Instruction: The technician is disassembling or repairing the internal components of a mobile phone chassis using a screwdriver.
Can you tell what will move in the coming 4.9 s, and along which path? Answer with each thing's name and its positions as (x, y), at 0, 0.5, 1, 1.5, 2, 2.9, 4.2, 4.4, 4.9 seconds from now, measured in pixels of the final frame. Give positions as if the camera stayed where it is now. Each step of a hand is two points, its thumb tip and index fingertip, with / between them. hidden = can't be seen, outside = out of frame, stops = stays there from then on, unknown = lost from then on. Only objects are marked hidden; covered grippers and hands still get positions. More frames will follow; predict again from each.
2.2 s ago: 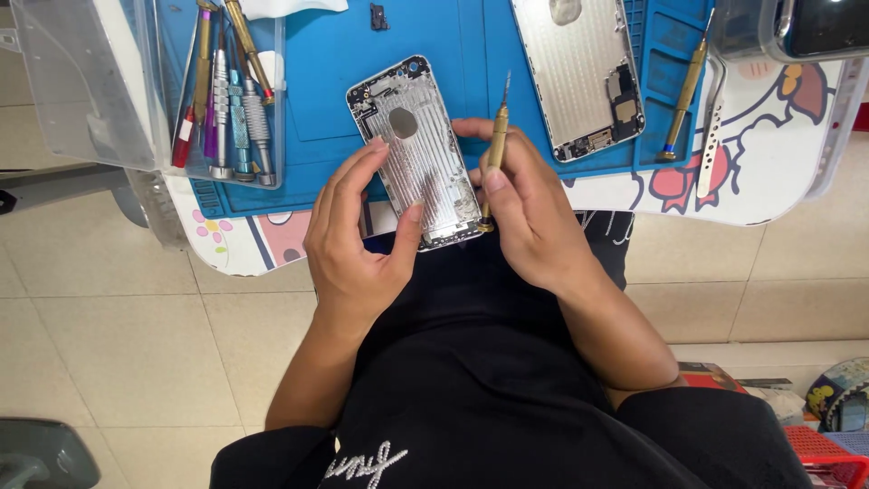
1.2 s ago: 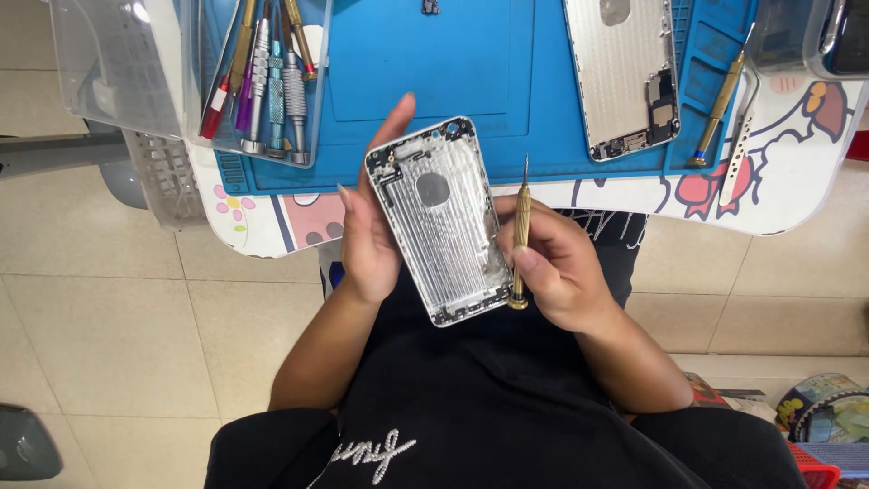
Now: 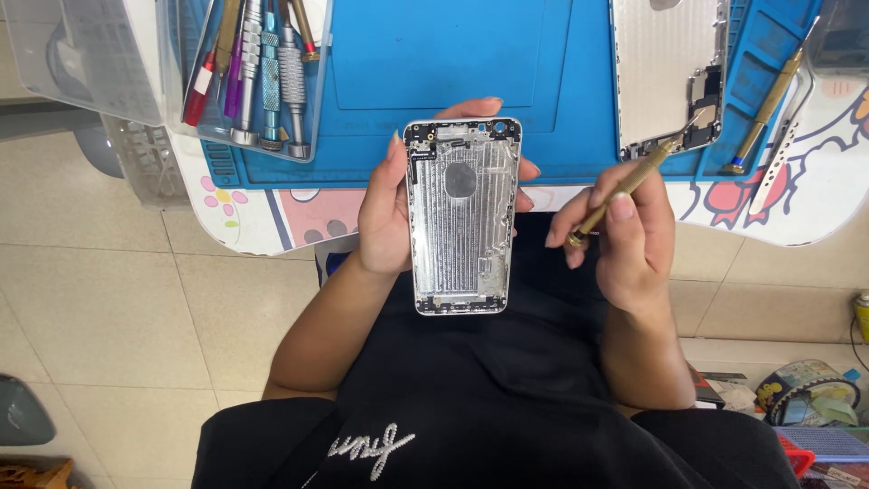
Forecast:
silver phone chassis: (462, 217) (466, 223) (471, 221) (473, 217) (475, 211) (470, 172) (481, 95) (484, 90) (483, 74)
gold precision screwdriver: (629, 185) (599, 204) (590, 215) (515, 191) (499, 178) (608, 71) (566, 10) (568, 30) (591, 40)
left hand: (393, 131)/(491, 110) (395, 129)/(494, 128) (405, 130)/(511, 131) (407, 124)/(512, 132) (407, 119)/(511, 133) (395, 82)/(508, 103) (403, 25)/(516, 91) (405, 22)/(519, 90) (407, 15)/(517, 81)
right hand: (623, 199)/(599, 209) (607, 208)/(580, 198) (585, 214)/(606, 196) (510, 203)/(524, 178) (503, 190)/(511, 161) (574, 65)/outside (554, 10)/outside (562, 26)/outside (569, 38)/outside

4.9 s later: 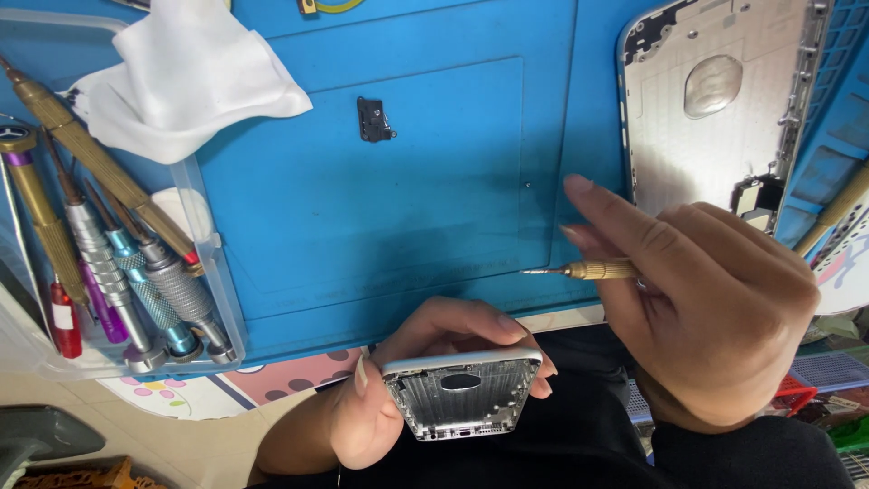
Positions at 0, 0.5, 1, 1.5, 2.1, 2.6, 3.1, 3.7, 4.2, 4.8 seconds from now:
silver phone chassis: (462, 395) (456, 405) (443, 432) (426, 448) (432, 447) (439, 455) (451, 452) (448, 457) stops
gold precision screwdriver: (603, 270) (560, 246) (541, 237) (415, 151) (567, 389) (466, 470) (462, 443) (462, 448) (463, 436) (460, 435)
tiny dark screw: (527, 185) (519, 201) (509, 203) (463, 199) (392, 194) hidden hidden hidden hidden hidden
left hand: (353, 349)/(507, 332) (343, 356)/(505, 335) (335, 369)/(501, 334) (309, 384)/(479, 341) (325, 370)/(479, 335) (333, 381)/(481, 364) (353, 393)/(495, 369) (352, 385)/(492, 377) (347, 388)/(493, 380) (345, 389)/(493, 372)
right hand: (574, 238)/(585, 183) (529, 218)/(539, 173) (522, 200)/(534, 203) (454, 161)/(418, 158) (562, 369)/(589, 377) (476, 461)/(479, 487) (481, 436)/(485, 467) (478, 441)/(483, 465) (480, 431)/(486, 453) (478, 431)/(482, 451)

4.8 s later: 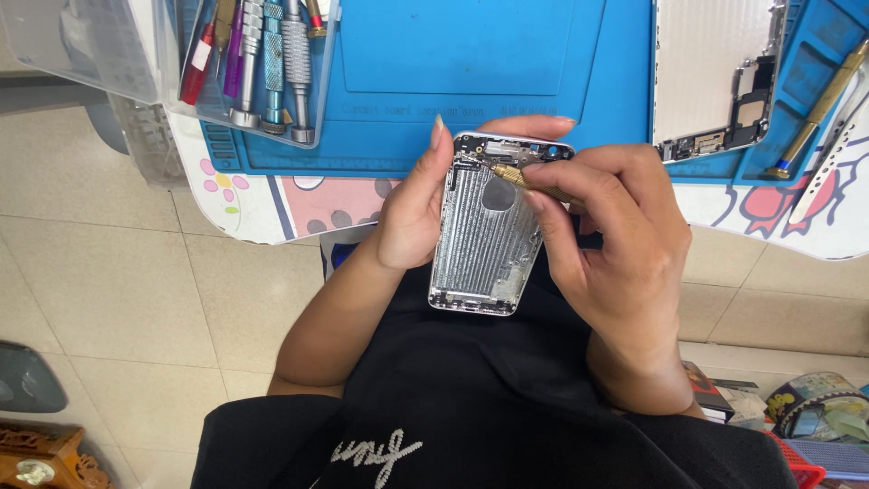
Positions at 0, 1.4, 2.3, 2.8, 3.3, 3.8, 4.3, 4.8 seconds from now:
silver phone chassis: (493, 224) (475, 232) (468, 231) (470, 245) (474, 277) (484, 288) (557, 260) (723, 269)
gold precision screwdriver: (519, 178) (506, 180) (492, 171) (484, 187) (489, 246) (519, 258) (652, 165) outside
left hand: (434, 112)/(551, 134) (415, 120)/(543, 141) (411, 117)/(535, 136) (409, 128)/(530, 129) (407, 157)/(533, 155) (419, 150)/(562, 148) (481, 78)/(661, 79) outside
right hand: (530, 189)/(541, 174) (508, 186)/(512, 167) (496, 176)/(485, 163) (491, 197)/(480, 165) (505, 251)/(485, 235) (535, 263)/(519, 232) (653, 198)/(671, 133) unknown

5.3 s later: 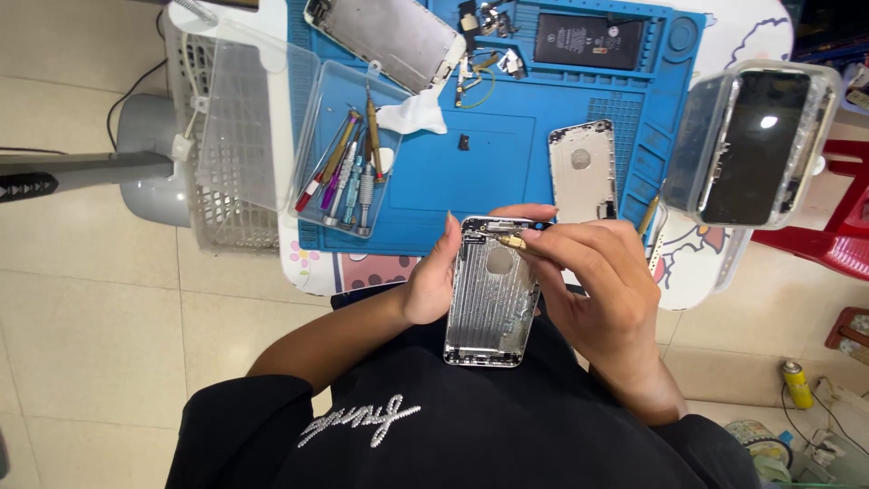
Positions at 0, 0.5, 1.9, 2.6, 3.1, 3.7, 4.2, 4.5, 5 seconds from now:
silver phone chassis: (494, 291) (465, 301) (486, 303) (412, 254) (417, 249) stops
gold precision screwdriver: (519, 243) (481, 255) (566, 276) (482, 205) (484, 211) (486, 218) (449, 250) (433, 244) (430, 242)
small black flex cable: (472, 240) (472, 240) (472, 240) (472, 240) (472, 240) (472, 240) (472, 240) (408, 229) (403, 235)
left hand: (441, 205)/(543, 215) (402, 228)/(510, 221) (439, 241)/(516, 218) (359, 198)/(431, 181) (365, 190)/(439, 179) (361, 190)/(436, 177) (365, 190)/(438, 182) stops
right hand: (529, 254)/(534, 233) (491, 267)/(493, 246) (552, 280)/(569, 262) (489, 219)/(481, 186) (495, 229)/(466, 182) (486, 218)/(489, 175) (433, 245)/(430, 223) (422, 238)/(416, 214) (425, 237)/(418, 221)

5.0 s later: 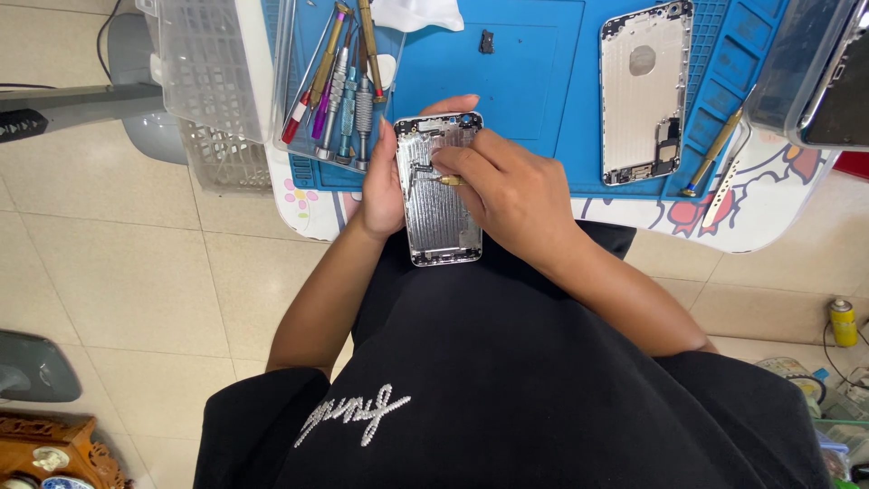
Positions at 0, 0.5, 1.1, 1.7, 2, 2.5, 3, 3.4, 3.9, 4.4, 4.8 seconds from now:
silver phone chassis: (440, 190) (444, 191) (441, 197) (444, 199) (439, 192) (439, 193) (428, 182) (492, 246) (548, 279) (557, 269) (565, 265)
gold precision screwdriver: (455, 181) (460, 182) (614, 184) (583, 156) (562, 125) (546, 101) (591, 138) (579, 222) (511, 286) (498, 294) (506, 291)
small black flex cable: (422, 170) (432, 176) (540, 175) (537, 156) (516, 130) (506, 103) stops
left hand: (379, 115)/(465, 104) (382, 114)/(471, 101) (395, 108)/(481, 121) (396, 109)/(477, 125) (389, 103)/(472, 116) (386, 108)/(461, 108) (357, 88)/(446, 71) (400, 169)/(501, 150) (426, 266)/(482, 234) (418, 276)/(467, 248) (420, 270)/(472, 244)
right hand: (448, 174)/(439, 155) (455, 188)/(452, 165) (571, 176)/(584, 173) (556, 161)/(562, 151) (538, 139)/(545, 129) (525, 110)/(535, 102) (575, 148)/(583, 104) (586, 224)/(601, 206) (525, 291)/(531, 275) (512, 311)/(514, 295) (516, 301)/(523, 284)

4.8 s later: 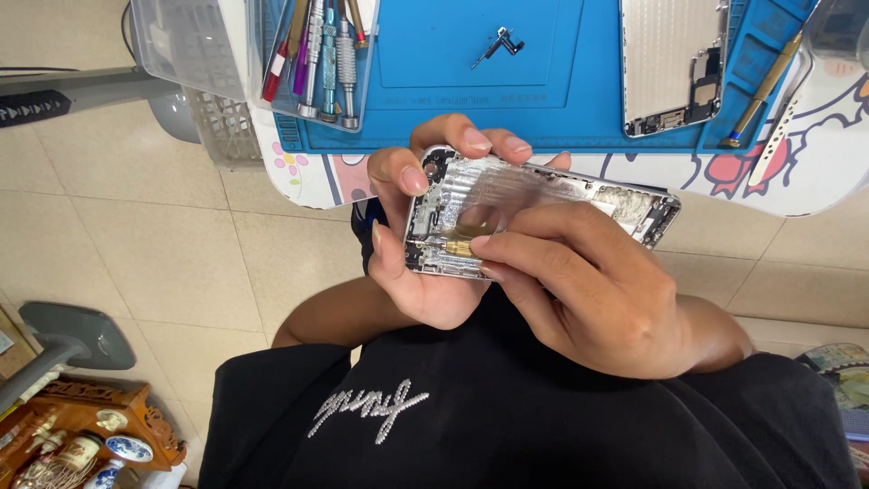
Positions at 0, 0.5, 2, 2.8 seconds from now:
right hand: (485, 263)/(481, 239) (486, 265)/(487, 240) (494, 253)/(497, 231) (490, 256)/(493, 233)

